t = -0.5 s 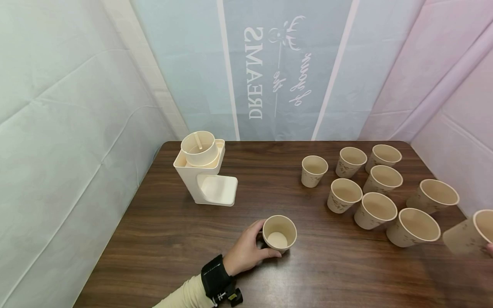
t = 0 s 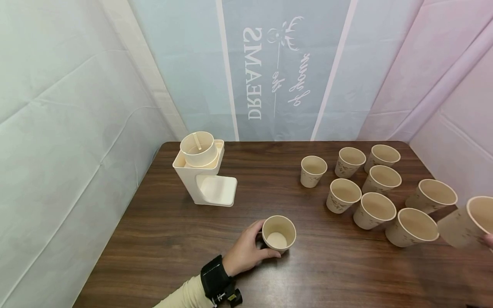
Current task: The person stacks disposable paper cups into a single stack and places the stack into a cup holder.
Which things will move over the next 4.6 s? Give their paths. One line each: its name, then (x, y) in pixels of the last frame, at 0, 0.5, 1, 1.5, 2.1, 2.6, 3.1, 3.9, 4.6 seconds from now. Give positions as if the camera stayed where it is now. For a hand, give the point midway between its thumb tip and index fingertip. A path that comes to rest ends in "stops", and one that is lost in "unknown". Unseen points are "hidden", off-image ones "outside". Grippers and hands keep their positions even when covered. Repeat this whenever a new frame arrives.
beige paper cup: hidden hidden (385, 204) (327, 207) (297, 216) (292, 221) (290, 224) (287, 227) (286, 229)

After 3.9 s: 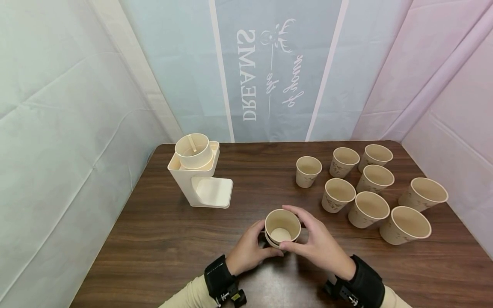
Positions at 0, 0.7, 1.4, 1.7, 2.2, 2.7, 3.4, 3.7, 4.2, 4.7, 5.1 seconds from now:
right hand: (285, 228) (284, 230) (283, 230) (283, 230) (283, 230) (283, 230) (284, 230) (285, 230) (304, 223) (344, 216) (379, 212)

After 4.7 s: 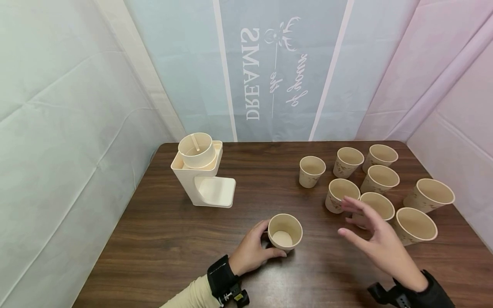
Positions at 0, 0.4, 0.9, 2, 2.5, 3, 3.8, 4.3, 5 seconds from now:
beige paper cup: (414, 227) (414, 227) (414, 227) (411, 227) (411, 227) (411, 228) (412, 227) (418, 227) (426, 222)
right hand: (348, 217) (384, 214) (421, 208) (428, 218) (426, 220) (421, 221) (419, 224) (426, 222) (435, 217)

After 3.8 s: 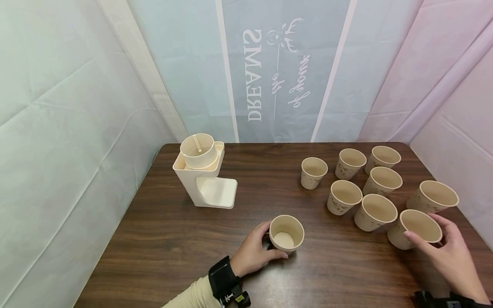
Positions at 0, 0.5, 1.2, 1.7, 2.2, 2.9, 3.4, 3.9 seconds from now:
beige paper cup: (415, 229) (422, 229) (430, 224) (434, 222) (427, 217) (401, 212) (376, 209) (352, 209)
right hand: (423, 226) (429, 224) (438, 219) (445, 215) (438, 211) (410, 207) (380, 205) (355, 206)

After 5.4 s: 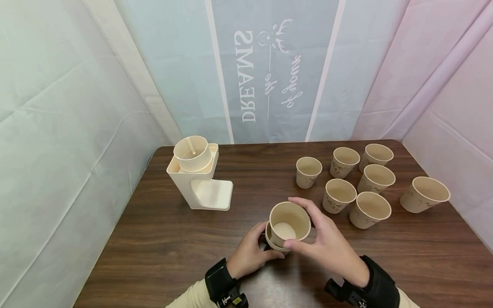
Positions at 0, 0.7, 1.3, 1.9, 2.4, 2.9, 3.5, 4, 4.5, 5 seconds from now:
beige paper cup: (290, 224) (285, 226) (283, 228) stops
right hand: (290, 222) (286, 225) (283, 227) stops

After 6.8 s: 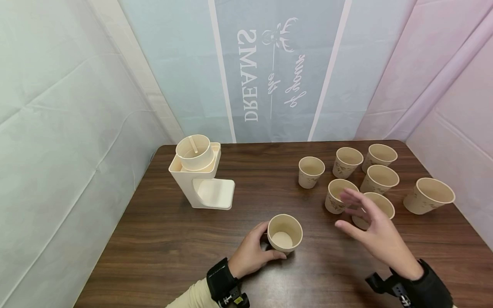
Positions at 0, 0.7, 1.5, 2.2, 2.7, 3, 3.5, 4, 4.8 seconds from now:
right hand: (345, 208) (384, 199) (388, 203) (385, 206) (383, 206) (383, 207) (385, 207) (387, 206) (390, 204)

